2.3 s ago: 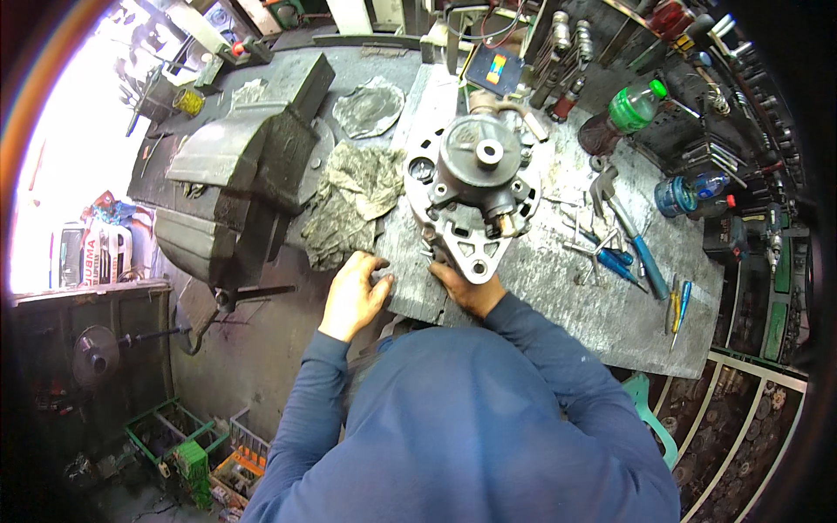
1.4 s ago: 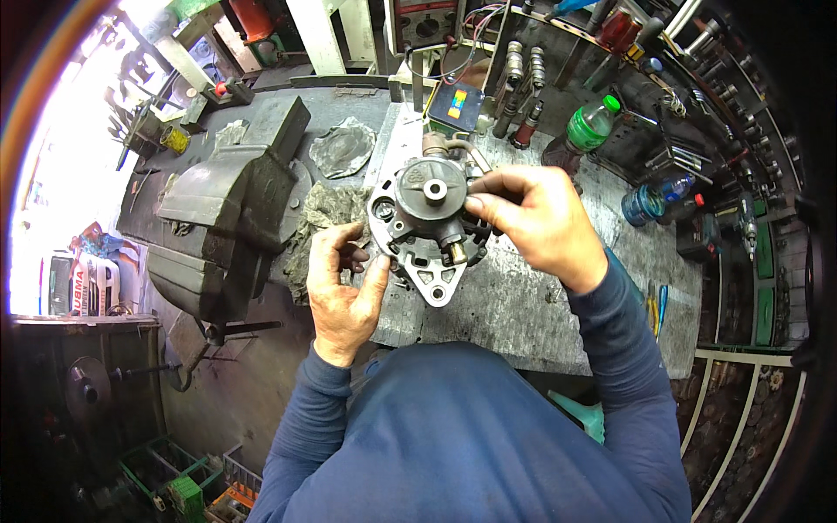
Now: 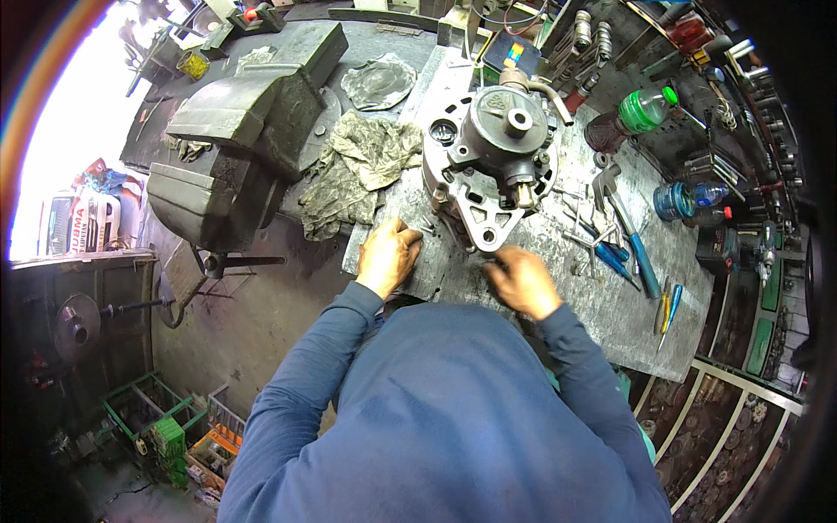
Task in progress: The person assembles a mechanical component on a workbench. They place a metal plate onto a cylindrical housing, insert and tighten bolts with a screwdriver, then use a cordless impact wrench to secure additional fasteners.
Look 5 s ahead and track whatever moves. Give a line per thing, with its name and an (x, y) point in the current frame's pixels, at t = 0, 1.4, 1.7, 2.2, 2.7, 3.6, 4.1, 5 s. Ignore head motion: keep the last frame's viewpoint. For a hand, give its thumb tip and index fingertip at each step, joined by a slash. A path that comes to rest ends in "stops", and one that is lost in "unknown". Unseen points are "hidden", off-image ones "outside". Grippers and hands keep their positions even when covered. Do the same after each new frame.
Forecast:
small steel bolt: hidden (438, 244) (435, 247) (413, 248) (383, 225) (445, 248) (453, 259) (455, 266)
small steel bolt: hidden hidden hidden hidden hidden (464, 246) (462, 259) (463, 268)
left hand: (419, 247)/(417, 235) (432, 247)/(432, 244) (429, 245)/(430, 240) (412, 249)/(412, 241) (369, 230)/(373, 222) (439, 256)/(437, 250) (450, 266)/(445, 258) (457, 274)/(450, 267)
right hand: (490, 262)/(493, 253) (448, 254)/(461, 257) (445, 260)/(452, 262) (444, 257)/(443, 251) (434, 263)/(437, 262) (462, 251)/(459, 241) (463, 258)/(462, 257) (466, 269)/(456, 263)

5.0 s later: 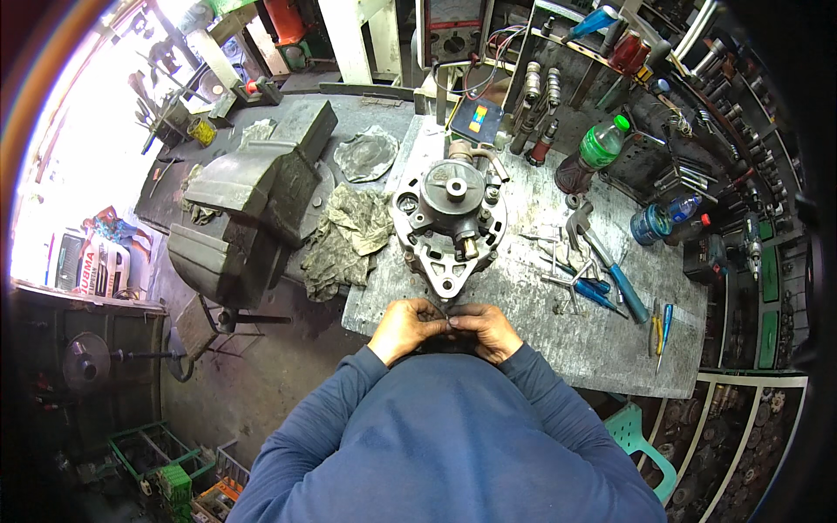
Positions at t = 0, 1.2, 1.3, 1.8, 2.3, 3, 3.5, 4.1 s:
alternator with cylindrical pump housing: (450, 222) (450, 222) (450, 222) (450, 222) (448, 225) (429, 220) (453, 222) (443, 232)
large blue-handled screwdriver: (596, 297) (596, 297) (596, 297) (596, 297) (596, 297) (590, 291) (674, 221) (501, 173)
small steel bolt: (442, 318) (445, 242) (443, 243) (433, 229) (408, 203) hidden hidden (455, 228)
small steel bolt: (450, 319) (462, 158) (458, 159) (453, 173) hidden hidden hidden hidden
left hand: (444, 325)/(438, 319) (439, 247)/(426, 225) (443, 249)/(429, 222) (435, 236)/(422, 215) (402, 212)/(399, 196) (368, 196)/(369, 181) (408, 207)/(404, 190) (430, 174)/(446, 135)
right hand: (452, 320)/(443, 316) (465, 152)/(461, 150) (462, 160)/(452, 153) (455, 168)/(457, 165) (542, 152)/(539, 141) (581, 302)/(588, 284) (678, 219)/(706, 179) (557, 149)/(568, 21)

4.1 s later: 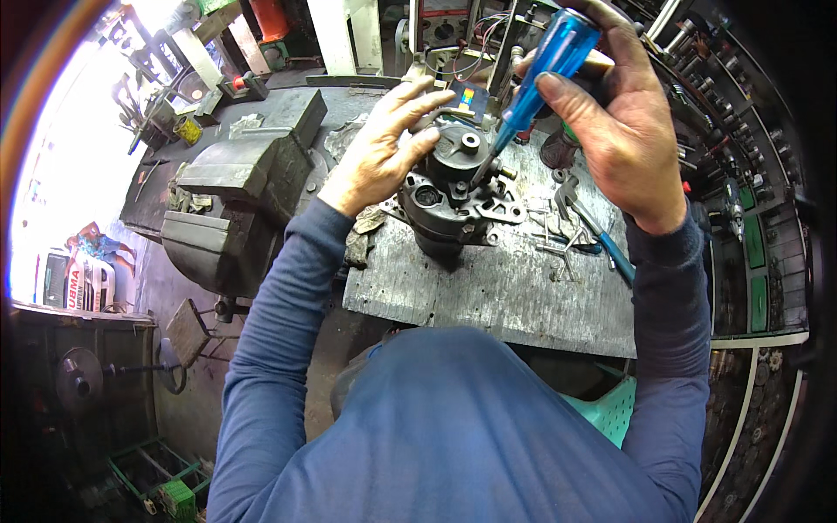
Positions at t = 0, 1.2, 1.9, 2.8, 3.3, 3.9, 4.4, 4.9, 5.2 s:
alternator with cylindrical pump housing: (451, 190) (457, 208) (490, 204) (490, 204) (490, 204) (484, 177) (461, 172) (464, 165) (462, 165)
large blue-handled screwdriver: (530, 94) (522, 102) (515, 106) (511, 100) (510, 106) (525, 97) (522, 64) (515, 20) (504, 28)
small steel bolt: (460, 188) (463, 188) (457, 192) hidden hidden hidden hidden (476, 187) (478, 187)
left hand: (435, 138)/(449, 104) (483, 116)/(491, 104) (483, 105)/(487, 85) (445, 80)/(490, 104) (452, 81)/(493, 103) (474, 183)/(450, 92) (477, 210)/(446, 127) (482, 206)/(446, 120) (481, 204)/(446, 121)
right hand: (560, 93)/outside (525, 67)/(536, 1) (510, 73)/(501, 29) (512, 57)/(463, 10) (507, 69)/(463, 21) (478, 44)/(474, 6) (482, 12)/(464, 3) (531, 6)/(489, 19) (568, 10)/(508, 16)

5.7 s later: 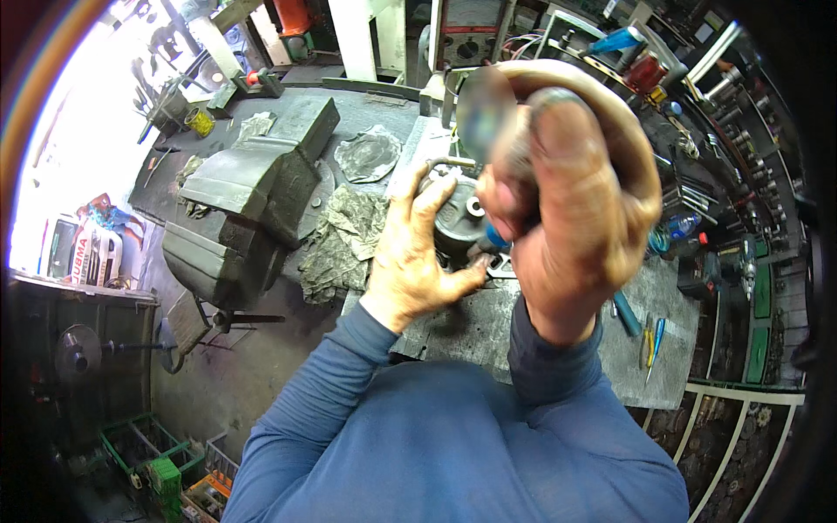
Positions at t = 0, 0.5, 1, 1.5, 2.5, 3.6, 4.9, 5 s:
alternator with cylindrical pump housing: (464, 229) (465, 243) (466, 260) (465, 259) (480, 282) (480, 282) (472, 258) (471, 251)
large blue-handled screwdriver: (496, 235) (571, 196) (521, 232) (528, 239) (536, 174) (512, 176) (504, 226) (521, 288)
small steel bolt: (451, 239) (423, 223) hidden hidden hidden hidden hidden hidden
small steel bolt: hidden (486, 247) (470, 255) (471, 254) hidden hidden hidden (458, 258)
left hand: (478, 262)/(456, 177) (447, 259)/(464, 180) (458, 243)/(477, 203) (459, 241)/(475, 195) (489, 168)/(511, 159) (455, 160)/(499, 174) (471, 262)/(445, 140) (467, 279)/(460, 169)
right hand: (557, 121)/(482, 99) (663, 72)/(567, 62) (602, 62)/(496, 86) (596, 85)/(507, 99) (513, 132)/(524, 59) (494, 136)/(496, 61) (469, 179)/(473, 152) (534, 275)/(486, 247)

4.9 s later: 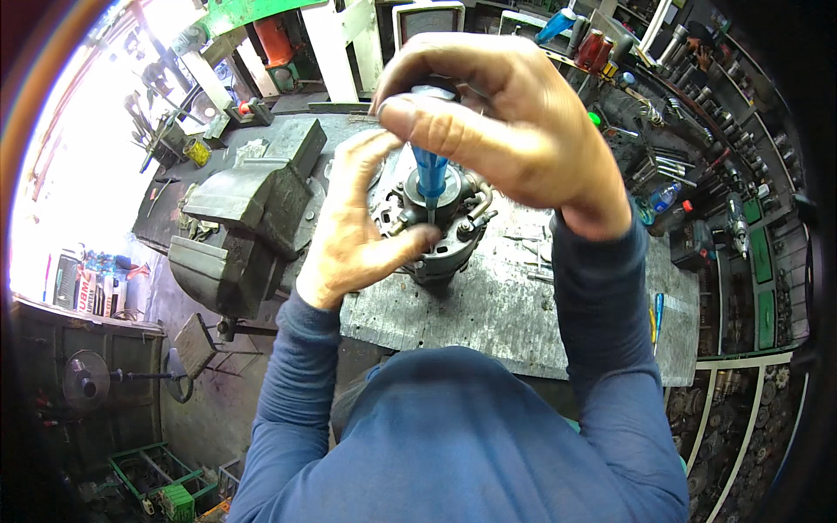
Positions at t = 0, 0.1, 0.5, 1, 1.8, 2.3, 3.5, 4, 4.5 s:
alternator with cylindrical pump housing: (437, 222) (442, 225) (441, 217) (442, 219) (440, 222) (431, 219) (442, 244) stops
large blue-handled screwdriver: (432, 160) (436, 185) (410, 149) (413, 157) (405, 171) (478, 161) (431, 145) (423, 148) (433, 142)
small steel bolt: hidden (427, 234) (394, 211) (389, 203) hidden hidden hidden hidden hidden
left hand: (439, 230)/(402, 127) (443, 254)/(423, 155) (444, 242)/(414, 161) (445, 247)/(421, 166) (440, 245)/(422, 175) (416, 224)/(428, 183) (404, 186)/(400, 141) (405, 148)/(440, 151) (423, 156)/(436, 150)
right hand: (391, 122)/(402, 113) (430, 159)/(409, 166) (368, 58)/(375, 84) (490, 49)/(435, 109) (373, 97)/(388, 108) (615, 33)/(503, 78) (409, 121)/(404, 37) (393, 105)/(374, 57) (391, 82)/(382, 48)

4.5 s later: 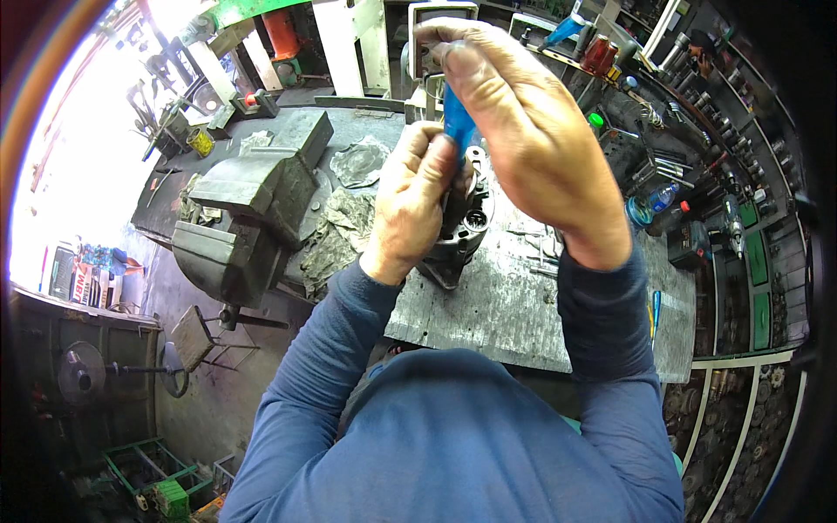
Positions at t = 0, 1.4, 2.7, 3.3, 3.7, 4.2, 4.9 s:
alternator with cylindrical pump housing: (458, 229) (458, 229) (433, 248) (433, 243) (451, 207) stops
large blue-handled screwdriver: (458, 128) (423, 142) hidden (424, 107) (567, 204) (529, 269) (547, 268)
left hand: (443, 143)/(454, 140) (421, 135)/(449, 142) (420, 240)/(418, 191) (424, 236)/(425, 206) (421, 227)/(433, 158) (437, 219)/(412, 165) (450, 212)/(414, 177)
right hand: (434, 67)/(422, 37) (408, 81)/(391, 53) (360, 91)/(358, 118) (398, 122)/(398, 97) (533, 231)/(541, 218) (507, 281)/(508, 262) (579, 88)/(581, 83)

